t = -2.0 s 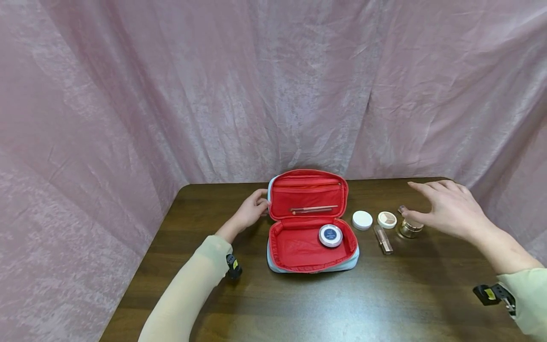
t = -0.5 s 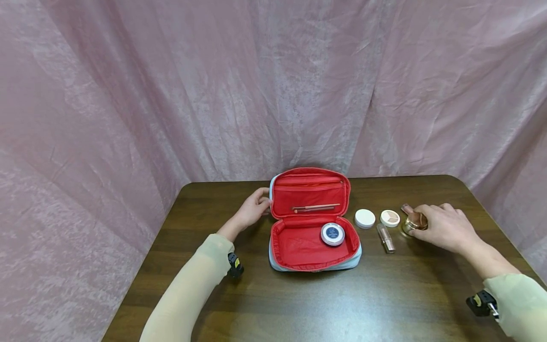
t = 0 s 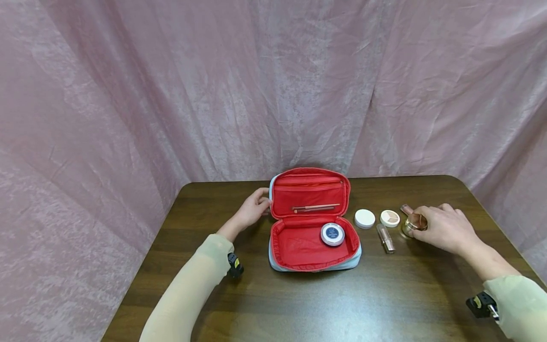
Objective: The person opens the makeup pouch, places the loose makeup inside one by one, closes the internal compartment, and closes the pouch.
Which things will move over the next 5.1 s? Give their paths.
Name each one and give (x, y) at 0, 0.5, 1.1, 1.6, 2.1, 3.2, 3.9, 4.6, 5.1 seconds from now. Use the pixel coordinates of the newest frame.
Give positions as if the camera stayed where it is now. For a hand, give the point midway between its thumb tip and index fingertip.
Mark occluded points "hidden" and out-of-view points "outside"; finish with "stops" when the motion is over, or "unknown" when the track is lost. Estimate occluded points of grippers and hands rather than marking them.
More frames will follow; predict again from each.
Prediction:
gold cosmetic jar: (415, 225) (413, 226) (416, 218) (407, 211) (376, 208) (327, 219) (311, 228) stops
right hand: (408, 228) (408, 229) (411, 222) (401, 215) (373, 210) (322, 220) (307, 229) stops

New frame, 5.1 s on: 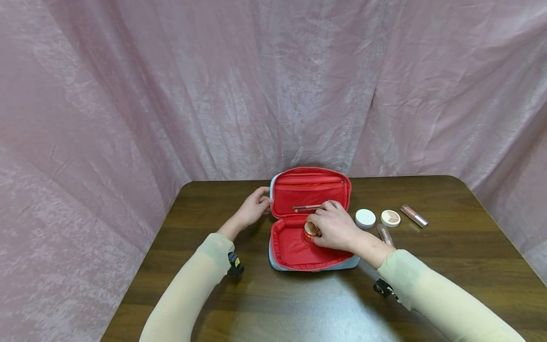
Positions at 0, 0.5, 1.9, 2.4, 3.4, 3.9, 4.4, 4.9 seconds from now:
right hand: (309, 232) (315, 214) (364, 204) (361, 214) (359, 218) (360, 217) (363, 210) (356, 212)

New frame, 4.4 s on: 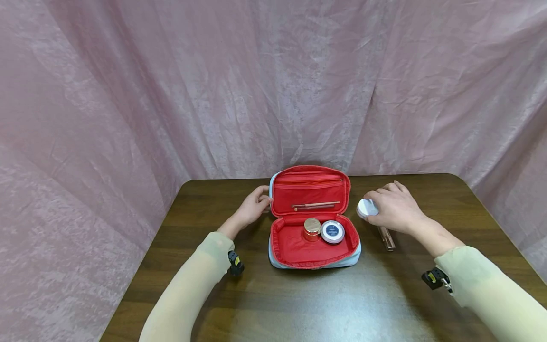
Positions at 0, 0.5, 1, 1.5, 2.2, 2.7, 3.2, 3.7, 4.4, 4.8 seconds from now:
white round compact: (368, 209) (361, 208) (339, 228) (328, 240) (328, 250) stops
right hand: (362, 209) (356, 210) (333, 230) (323, 240) (324, 247) (326, 248) (328, 236) (339, 214) (374, 193) (383, 200)

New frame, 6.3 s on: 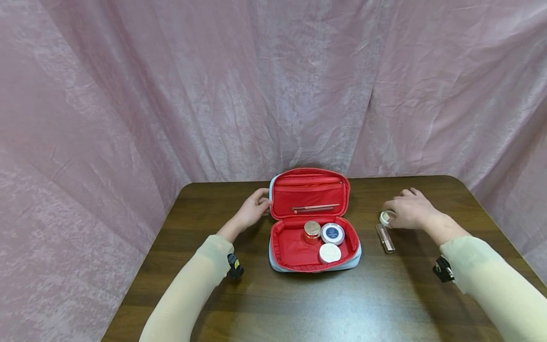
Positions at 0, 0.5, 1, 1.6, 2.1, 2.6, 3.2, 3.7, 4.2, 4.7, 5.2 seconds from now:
round cream concealer palette: (388, 219) (388, 218) (389, 209) (386, 199) (355, 215) (320, 236) (305, 252) (307, 256) stops
right hand: (384, 219) (385, 220) (384, 208) (380, 199) (350, 214) (316, 234) (303, 250) (302, 252) (304, 254) (306, 254) (298, 245)

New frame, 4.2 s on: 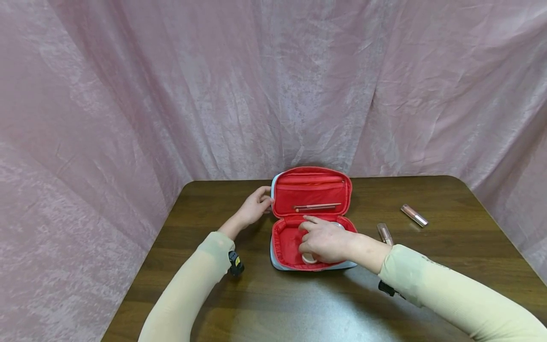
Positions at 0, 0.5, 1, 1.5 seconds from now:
right hand: (305, 253) (308, 252) (299, 244) (308, 222)

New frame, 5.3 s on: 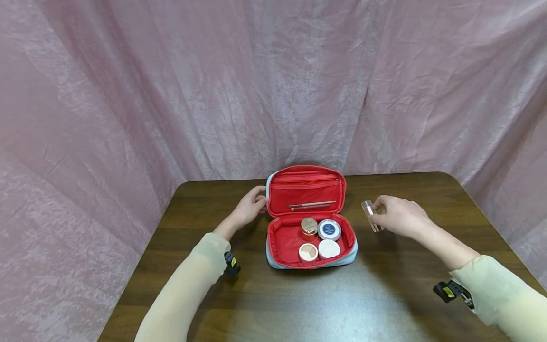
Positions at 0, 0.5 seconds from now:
rose-gold lipstick with clear cap: (372, 216) (324, 213)
right hand: (367, 213) (323, 211)

